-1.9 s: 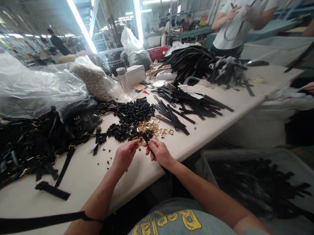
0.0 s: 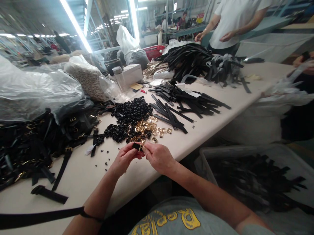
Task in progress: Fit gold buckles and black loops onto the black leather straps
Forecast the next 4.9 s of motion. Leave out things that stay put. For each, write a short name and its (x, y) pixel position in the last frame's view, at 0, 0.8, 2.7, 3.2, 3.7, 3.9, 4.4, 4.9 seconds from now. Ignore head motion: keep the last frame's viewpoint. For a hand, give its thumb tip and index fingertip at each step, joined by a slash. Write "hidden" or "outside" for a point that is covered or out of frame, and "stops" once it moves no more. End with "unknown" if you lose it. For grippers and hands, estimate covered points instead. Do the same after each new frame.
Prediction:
black leather strap: (141, 148) (143, 154) hidden hidden (146, 150) (144, 148) (144, 145) (150, 157)
gold buckle: (141, 147) (138, 153) hidden hidden (144, 150) (142, 147) (145, 145) (146, 157)
right hand: (143, 148)/(144, 153) (143, 156)/(144, 159) unknown

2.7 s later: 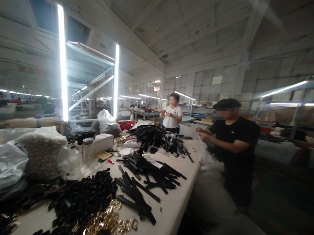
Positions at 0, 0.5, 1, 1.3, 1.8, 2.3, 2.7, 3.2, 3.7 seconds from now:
black leather strap: hidden hidden outside outside outside outside outside outside (93, 232)
small black loop: hidden hidden hidden hidden hidden hidden hidden outside (93, 231)

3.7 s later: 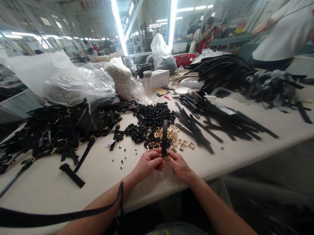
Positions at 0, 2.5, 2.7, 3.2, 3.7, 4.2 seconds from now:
black leather strap: (164, 138) hidden (160, 144) (153, 148) (151, 146) (152, 145)

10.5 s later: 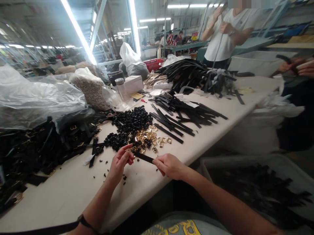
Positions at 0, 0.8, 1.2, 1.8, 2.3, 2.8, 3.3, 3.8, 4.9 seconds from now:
black leather strap: (150, 160) (148, 161) (149, 162) (151, 158) (150, 162) (154, 166) (148, 168) (146, 162) (160, 158)
left hand: (129, 151)/(132, 147) (136, 156)/(136, 150) (141, 163)/(144, 160) (139, 164)/(141, 165) (140, 164)/(139, 160) (138, 158)/(135, 159) (135, 155)/(136, 149) (138, 158)/(138, 148) (127, 151)/(127, 152)
right hand: (154, 159)/(162, 172) (143, 164)/(143, 162) (143, 164)/(144, 164) (145, 160)/(146, 163) (146, 161)/(143, 160) (154, 151)/(153, 152) (145, 176)/(143, 167) (142, 164)/(142, 163) (158, 158)/(157, 160)

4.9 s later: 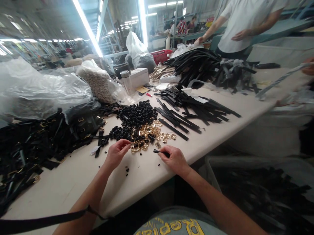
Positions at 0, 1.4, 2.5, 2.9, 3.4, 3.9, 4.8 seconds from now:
black leather strap: (163, 153) (163, 154) (151, 159) (154, 157) (166, 149) (174, 151) (166, 149)
small black loop: hidden (134, 145) (148, 158) (149, 156) hidden hidden hidden
gold buckle: hidden hidden hidden hidden hidden (162, 140) (147, 147)
left hand: (131, 145)/(131, 145) (137, 147)/(133, 148) (148, 158)/(149, 155) (147, 156)/(144, 156) (143, 149)/(143, 148) (160, 146)/(162, 148) (148, 147)/(145, 147)
right hand: (161, 153)/(161, 155) (159, 154)/(159, 154) (152, 151)/(150, 145) (149, 159)/(152, 165) (164, 146)/(162, 150) (174, 142)/(170, 147) (158, 148)/(157, 151)

